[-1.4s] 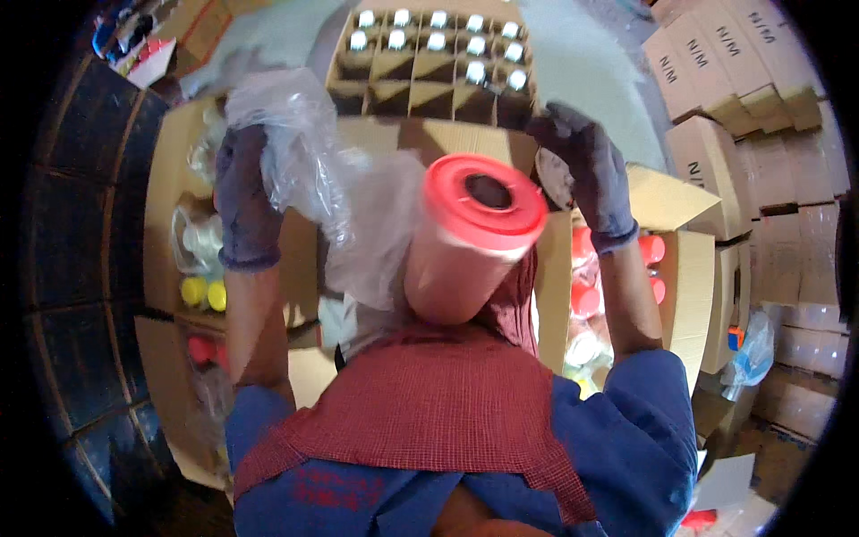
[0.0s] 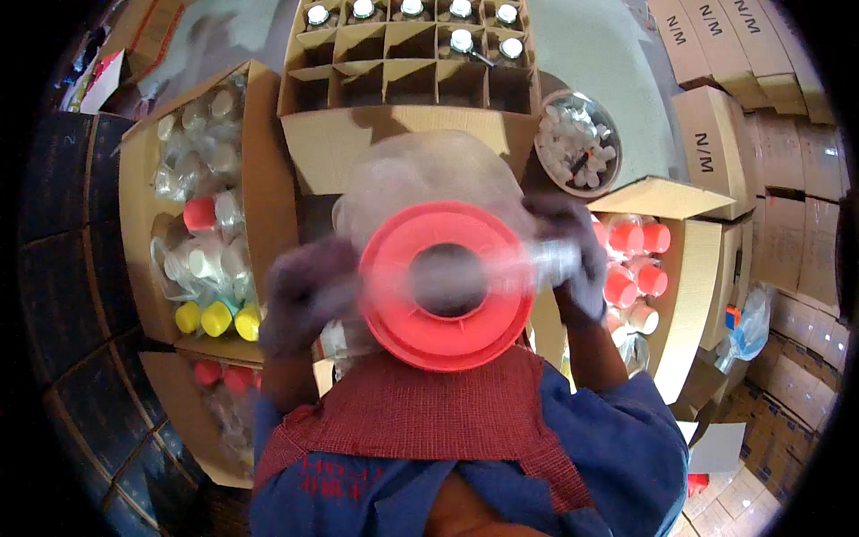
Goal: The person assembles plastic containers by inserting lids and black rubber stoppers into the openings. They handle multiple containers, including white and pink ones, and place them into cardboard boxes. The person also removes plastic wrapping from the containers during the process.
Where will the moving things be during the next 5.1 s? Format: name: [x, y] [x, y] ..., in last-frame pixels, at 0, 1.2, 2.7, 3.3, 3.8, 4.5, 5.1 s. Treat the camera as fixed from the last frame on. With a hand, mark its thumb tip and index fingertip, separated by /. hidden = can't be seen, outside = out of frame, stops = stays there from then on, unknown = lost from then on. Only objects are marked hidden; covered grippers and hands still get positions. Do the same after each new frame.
pink thermos with red cap: [446, 285] [187, 262] [200, 212] stops
clear plastic bag: [436, 208] [153, 266] [173, 194] hidden hidden hidden hidden
beige thermos body with handle: hidden hidden [134, 171] [259, 276] [407, 341] [434, 319] [434, 197]
clear plastic bag: hidden hidden [139, 178] [326, 223] [362, 189] [346, 307] [345, 325]
round beige lid with black center: hidden hidden hidden hidden [350, 255] [431, 227] [422, 147]
left hand: [346, 276]/[351, 264] [176, 283]/[177, 266] [103, 178]/[111, 169] [327, 449]/[338, 425] [267, 235]/[276, 163] [389, 366]/[392, 350] [343, 169]/[354, 81]
right hand: [545, 236]/[530, 217] [214, 248]/[196, 242] [225, 95]/[225, 84] [335, 181]/[318, 164] [438, 224]/[407, 175] [485, 186]/[452, 196] [604, 80]/[568, 47]

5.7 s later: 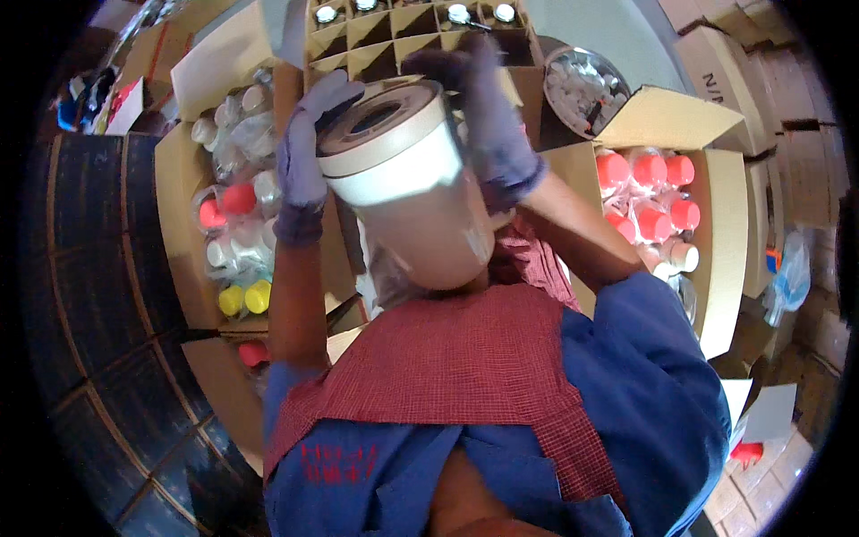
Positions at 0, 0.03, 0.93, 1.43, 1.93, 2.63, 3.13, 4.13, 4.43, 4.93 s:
beige thermos body with handle: [416, 199] [416, 202] [430, 237] [446, 225] [453, 228] [430, 229] [439, 226] [442, 214] [446, 215] [453, 220]
round beige lid with black center: [381, 124] [379, 124] [400, 136] [418, 126] [437, 121] [405, 121] [416, 117] [426, 115] [428, 117] [450, 123]
left hand: [297, 117]/[331, 78] [276, 122]/[320, 77] [300, 112]/[315, 79] [306, 104]/[377, 79] [294, 98]/[327, 59] [274, 111]/[285, 83] [280, 106]/[311, 47] [332, 99]/[350, 45] [250, 96]/[281, 54] [315, 101]/[384, 50]
right hand: [488, 38]/[421, 54] [516, 29]/[434, 45] [474, 72]/[437, 50] [533, 105]/[522, 62] [523, 79]/[502, 39] [520, 65]/[464, 31] [542, 28]/[444, 24] [489, 57]/[442, 48] [616, 35]/[561, 4] [563, 62]/[504, 56]

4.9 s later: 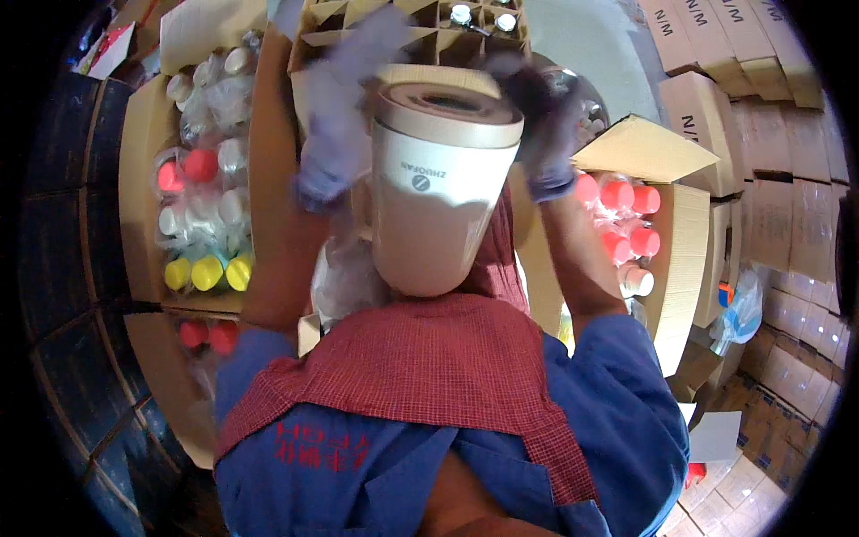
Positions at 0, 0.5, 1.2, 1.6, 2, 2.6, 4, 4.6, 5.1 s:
beige thermos body with handle: [434, 208] [418, 210] [423, 187] [432, 163] [434, 153] [390, 167] [427, 213] [437, 191] [437, 191]
round beige lid with black center: [448, 110] [411, 126] [428, 93] [433, 50] outside [376, 10] [370, 23] [370, 23] [381, 25]
silver glass thermos liner: [505, 23] [505, 23] [505, 23] [505, 23] [505, 23] [502, 32] [431, 142] [428, 119] [435, 140]
left hand: [329, 50]/[405, 22] [359, 49]/[420, 50] [377, 40]/[380, 36] outside outside [364, 16]/[363, 13] [406, 151]/[460, 98] [416, 107]/[427, 74] [363, 7]/outside
right hand: [572, 74]/[513, 58] [436, 105]/[418, 96] [472, 47]/[458, 37] [451, 38]/[442, 19] outside/[429, 11] [495, 31]/[503, 23] [481, 69]/[437, 67] outside [392, 21]/[394, 9]

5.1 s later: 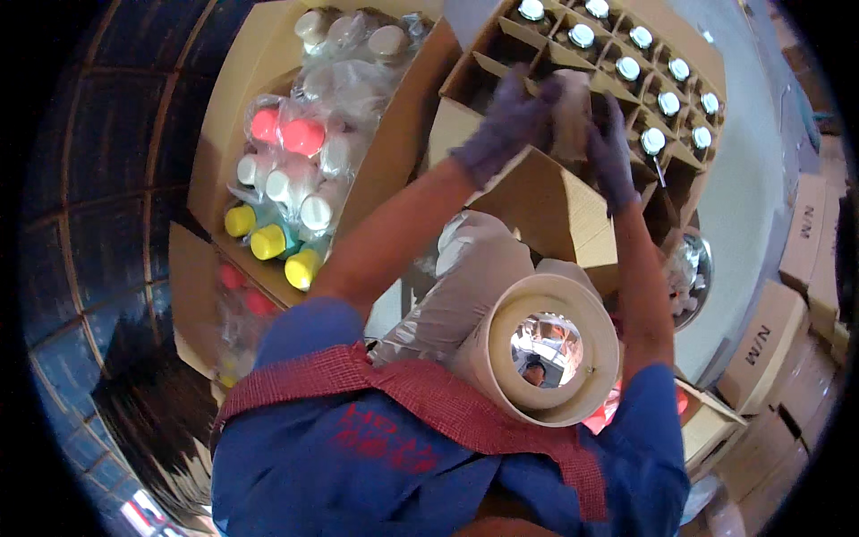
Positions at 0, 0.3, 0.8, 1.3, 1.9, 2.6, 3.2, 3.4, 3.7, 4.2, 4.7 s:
beige thermos body with handle: [530, 352] [530, 352] [530, 352] [530, 352] [501, 395] [493, 424] [489, 431] [488, 427] [488, 435] [488, 440] [482, 453]
round beige lid with black center: [570, 115] [712, 201] [719, 371] [645, 345] [559, 366] [547, 362] [548, 366] [544, 366] [546, 364] [543, 370] [537, 399]
left hand: [565, 105]/[568, 83] [621, 213]/[652, 164] [597, 439]/[657, 473] [558, 402]/[660, 361] [503, 431]/[576, 397] [482, 332]/[509, 274] [481, 363]/[520, 332] [462, 348]/[500, 324] [484, 359]/[522, 332] [483, 361]/[519, 330] [494, 401]/[532, 399]
right hand: [585, 118]/[594, 97] [694, 217]/[697, 181] [680, 320]/[702, 263] [631, 355]/[642, 304] [633, 317]/[591, 289] [667, 399]/[659, 343] [687, 389]/[652, 327] [695, 378]/[656, 312] [665, 371]/[640, 319] [655, 386]/[628, 325] [647, 408]/[603, 356]

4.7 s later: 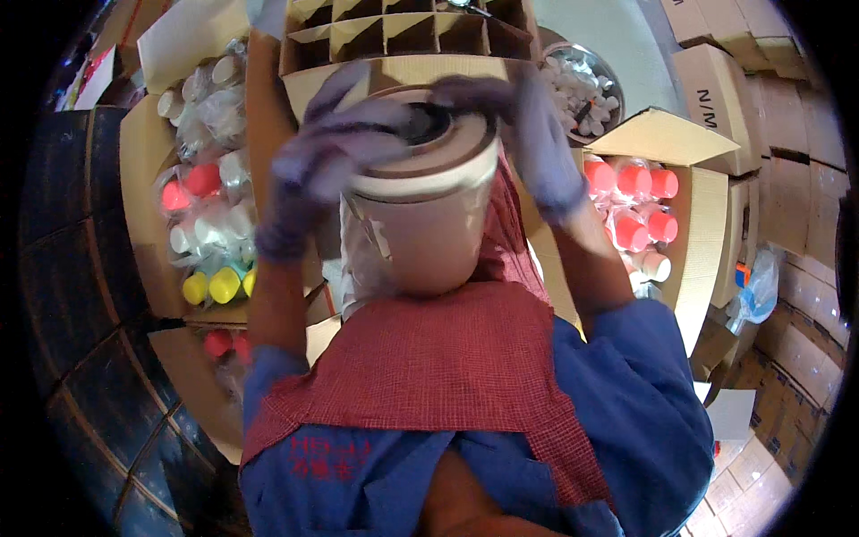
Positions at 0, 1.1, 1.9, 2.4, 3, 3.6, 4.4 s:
beige thermos body with handle: [423, 228] [429, 223] [447, 259] [439, 185] [446, 185] [433, 262] [458, 256]
round beige lid with black center: [416, 132] [422, 132] [497, 209] [435, 138] [439, 154] [438, 218] [481, 199]
metal T-shaped wrench: [479, 11] [479, 11] [479, 11] [479, 10] outside [440, 181] [470, 152]
left hand: [387, 165]/[402, 124] [425, 181]/[436, 135] [354, 213]/[359, 169] [401, 159]/[410, 116] [364, 136]/[385, 85] [384, 241]/[382, 155] [417, 209]/[425, 140]
right hand: [517, 67]/[452, 78] [507, 66]/[443, 88] [520, 154]/[478, 122] [485, 18]/[498, 13] [514, 8]/[503, 3] [491, 173]/[443, 163] [493, 173]/[483, 145]

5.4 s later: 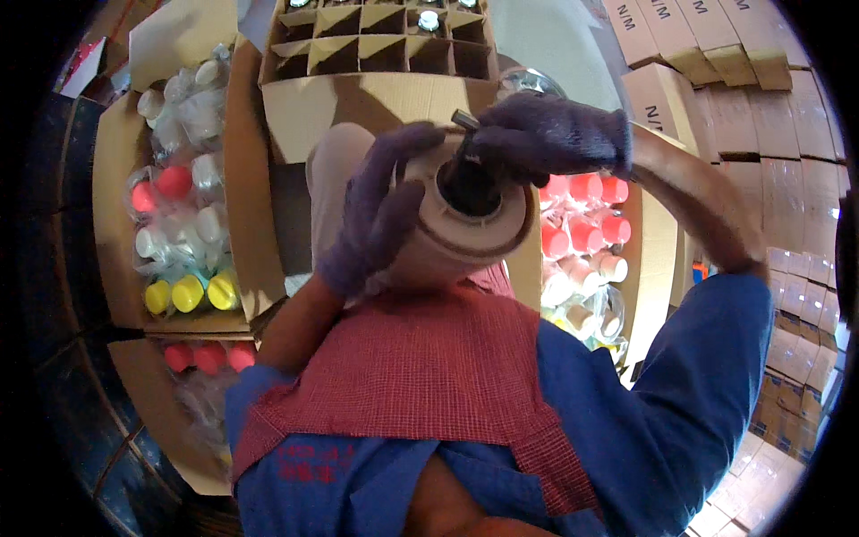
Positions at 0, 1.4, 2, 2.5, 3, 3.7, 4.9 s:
beige thermos body with handle: [436, 248] [424, 245] [408, 221] [408, 221] [408, 221] [400, 234] [602, 336]
clear plastic bag: hidden [345, 254] [342, 55] [368, 18] [407, 70] [416, 167] [612, 351]
round beige lid with black center: [468, 192] [487, 223] [415, 171] [415, 171] [415, 171] [368, 167] [627, 372]
metal T-shaped wrench: [464, 137] [456, 40] stops
left hand: [411, 184]/[422, 133] [324, 241]/[322, 226] outside outside [340, 81]/[337, 89] [341, 248]/[342, 226] [527, 240]/[524, 217]
right hand: [483, 123]/[486, 131] [538, 183]/[491, 192] outside/[370, 12] [475, 26]/[461, 43] [466, 72]/[459, 80] [435, 235]/[417, 191] [589, 363]/[588, 361]

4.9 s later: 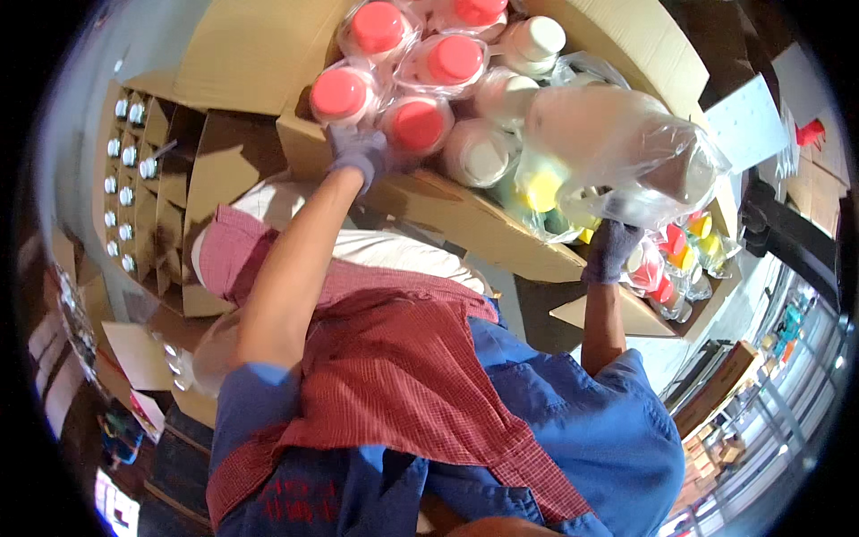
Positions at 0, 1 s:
beige thermos body with handle: [604, 141] [502, 106]
clear plastic bag: [631, 158] [503, 103]
pink thermos with red cap, in plastic wrap: [417, 128] [113, 358]
left hand: [399, 147]/[373, 130] [106, 438]/[99, 425]
right hand: [611, 199]/[611, 192] [468, 120]/[465, 92]

